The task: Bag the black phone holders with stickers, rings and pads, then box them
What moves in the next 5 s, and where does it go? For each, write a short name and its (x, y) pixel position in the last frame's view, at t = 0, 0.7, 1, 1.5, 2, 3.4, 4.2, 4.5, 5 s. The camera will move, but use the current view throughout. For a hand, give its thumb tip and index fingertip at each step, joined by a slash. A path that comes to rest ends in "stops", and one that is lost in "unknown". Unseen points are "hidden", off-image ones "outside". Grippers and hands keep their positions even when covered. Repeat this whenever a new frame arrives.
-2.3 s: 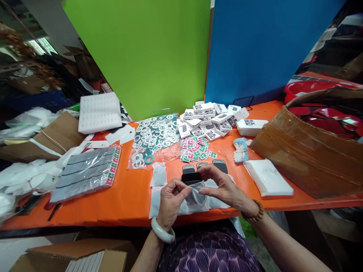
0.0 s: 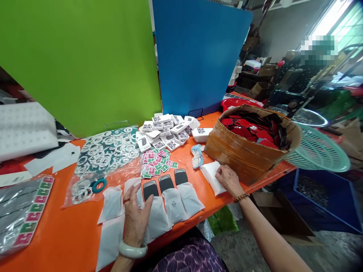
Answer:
black phone holder: (150, 190) (150, 190) (150, 190) (150, 190) (150, 190) (142, 189) (148, 200) (151, 201) (149, 197)
translucent white bag: hidden (160, 203) (161, 227) (160, 219) (160, 227) (149, 229) (157, 239) (158, 240) (162, 236)
translucent white bag: hidden hidden hidden (142, 226) (137, 235) (134, 243) (141, 245) (144, 246) (145, 242)
left hand: (151, 194)/(141, 184) (157, 196)/(165, 200) (149, 205)/(159, 219) (147, 207)/(147, 207) (142, 211)/(142, 218) (139, 218)/(146, 221) (146, 214)/(145, 216) (149, 216)/(149, 217) (147, 214)/(148, 214)
right hand: (219, 173)/(219, 175) (166, 209)/(166, 204) (155, 202)/(161, 205) (155, 197)/(162, 203) (152, 203)/(159, 209) (145, 186)/(147, 175) (159, 207)/(163, 202) (160, 204)/(167, 204) (161, 205)/(161, 208)

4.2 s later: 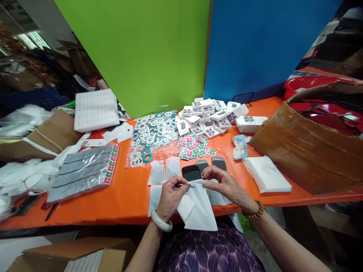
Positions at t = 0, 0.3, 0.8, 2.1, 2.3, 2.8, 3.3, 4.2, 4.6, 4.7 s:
translucent white bag: (200, 207) (203, 208) (206, 206) (195, 192) (191, 175) (187, 168) stops
translucent white bag: (185, 207) (190, 209) (191, 206) (186, 203) (179, 201) (177, 203) (187, 191) (202, 192) (207, 198) (203, 194)
left hand: (190, 185)/(188, 186) (193, 187)/(193, 188) (192, 185)/(192, 185) (189, 181)/(188, 181) (180, 179)/(178, 176) (176, 181)/(175, 183) (181, 176)/(182, 175) (199, 183)/(196, 188) (200, 180)/(201, 190) (201, 189)/(199, 194)
right hand: (202, 182)/(205, 179) (206, 179)/(211, 182) (206, 181)/(206, 183) (193, 184)/(190, 176) (191, 167)/(192, 165) (187, 161)/(189, 160) (186, 185)/(190, 187) (205, 184)/(209, 190) (205, 185)/(214, 194) (206, 179)/(211, 184)

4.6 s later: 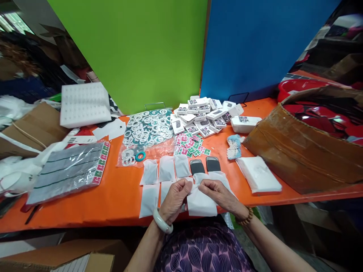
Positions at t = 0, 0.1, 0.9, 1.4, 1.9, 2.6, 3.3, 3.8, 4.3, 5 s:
black phone holder: (197, 167) (197, 167) (196, 159) (197, 177) (203, 176) (199, 175) (199, 173) (196, 176) hidden hidden
translucent white bag: (200, 200) (197, 196) (192, 196) (193, 198) (201, 198) (198, 194) (198, 193) (201, 187) (201, 173) (197, 162)
left hand: (194, 182)/(194, 191) (194, 190)/(193, 195) (191, 189)/(192, 191) (197, 188)/(193, 192) (201, 189)/(198, 193) (198, 185)/(192, 189) (198, 184)/(193, 187) (200, 182)/(196, 185) (187, 176)/(183, 173) (187, 178)/(184, 177)
right hand: (199, 186)/(207, 195) (200, 180)/(205, 185) (199, 157)/(200, 151) (200, 175)/(199, 167) (207, 176)/(210, 169) (210, 187)/(213, 185) (209, 185)/(210, 186) (211, 181)/(213, 184) (198, 169)/(200, 163) (212, 158)/(212, 158)

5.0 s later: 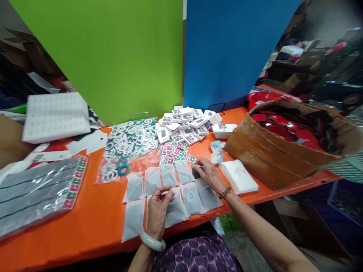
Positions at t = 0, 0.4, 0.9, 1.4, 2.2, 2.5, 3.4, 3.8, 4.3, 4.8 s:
translucent white bag: hidden hidden (233, 171) (212, 180) (208, 193) (215, 195) (263, 202) (245, 182) (244, 176) (241, 177)
translucent white bag: hidden hidden hidden hidden (207, 194) (213, 197) (255, 180) (236, 180) (234, 182) (237, 181)
left hand: (173, 190)/(171, 188) (184, 188)/(181, 188) (187, 189)/(183, 188) (200, 186)/(203, 185) (200, 179)/(200, 182) (201, 178)/(202, 183) (239, 178)/(230, 183) (212, 169)/(213, 172) (212, 171)/(213, 172) (223, 169)/(221, 164)
right hand: (197, 166)/(197, 166) (242, 171)/(240, 172) (243, 170)/(241, 172) (226, 186)/(224, 187) (207, 176)/(203, 179) (212, 175)/(209, 179) (252, 183)/(247, 181) (244, 189)/(240, 178) (247, 184)/(250, 187) (244, 186)/(247, 189)

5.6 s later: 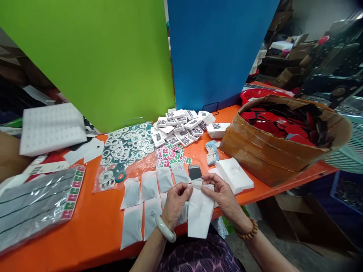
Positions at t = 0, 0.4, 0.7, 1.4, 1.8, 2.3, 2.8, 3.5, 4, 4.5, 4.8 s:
black phone holder: (195, 172) (195, 172) (195, 172) (195, 173) (195, 172) (195, 178) (196, 188) (198, 183) hidden hidden hidden
translucent white bag: (200, 212) (194, 220) (197, 216) (191, 205) (193, 205) (195, 202) (198, 216) (205, 215) (213, 197) (198, 182) (193, 169)
left hand: (195, 187)/(193, 193) (188, 194)/(185, 201) (192, 201)/(188, 207) (190, 203)/(192, 205) (190, 201)/(192, 202) (192, 200)/(194, 202) (199, 204)/(195, 208) (198, 199)/(194, 201) (205, 194)/(202, 196) (181, 180)/(179, 178) (160, 188)/(160, 189)
right hand: (202, 187)/(202, 180) (191, 193)/(196, 198) (194, 195)/(200, 201) (198, 175)/(197, 169) (197, 175)/(200, 168) (199, 175)/(202, 171) (198, 191)/(196, 180) (209, 187)/(213, 189) (218, 181)/(221, 184) (198, 181)/(201, 175) (193, 167)/(198, 163)

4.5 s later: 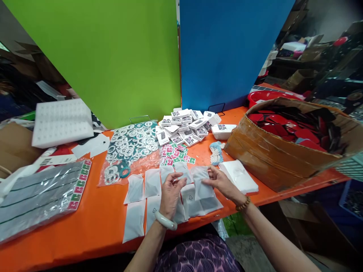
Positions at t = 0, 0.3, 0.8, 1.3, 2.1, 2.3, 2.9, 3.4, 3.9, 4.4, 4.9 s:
translucent white bag: (202, 182) (198, 169) (195, 170) stops
bunch of pink and green stickers: hidden hidden hidden (170, 155) (176, 156) (178, 154) (173, 147) (162, 170) (159, 185) (163, 191) (167, 193)
pink and green sticker: hidden hidden hidden hidden hidden hidden hidden hidden (180, 173) (196, 170) (195, 172)
left hand: (185, 179)/(182, 176) (164, 186)/(163, 186) (158, 188)/(158, 189) (157, 179)/(157, 179) (173, 152)/(172, 146) (175, 149)/(174, 147) (169, 140)/(172, 143) (161, 165)/(165, 164) (158, 180)/(159, 180) (166, 187)/(164, 187) (172, 190)/(168, 187)
right hand: (202, 181)/(205, 176) (197, 167)/(202, 163) (195, 166)/(195, 163) (174, 161)/(175, 151) (182, 152)/(178, 152) (185, 145)/(180, 144) (174, 147)/(174, 143) (166, 172)/(164, 163) (182, 172)/(182, 168) (198, 167)/(200, 165) (198, 169)/(199, 163)

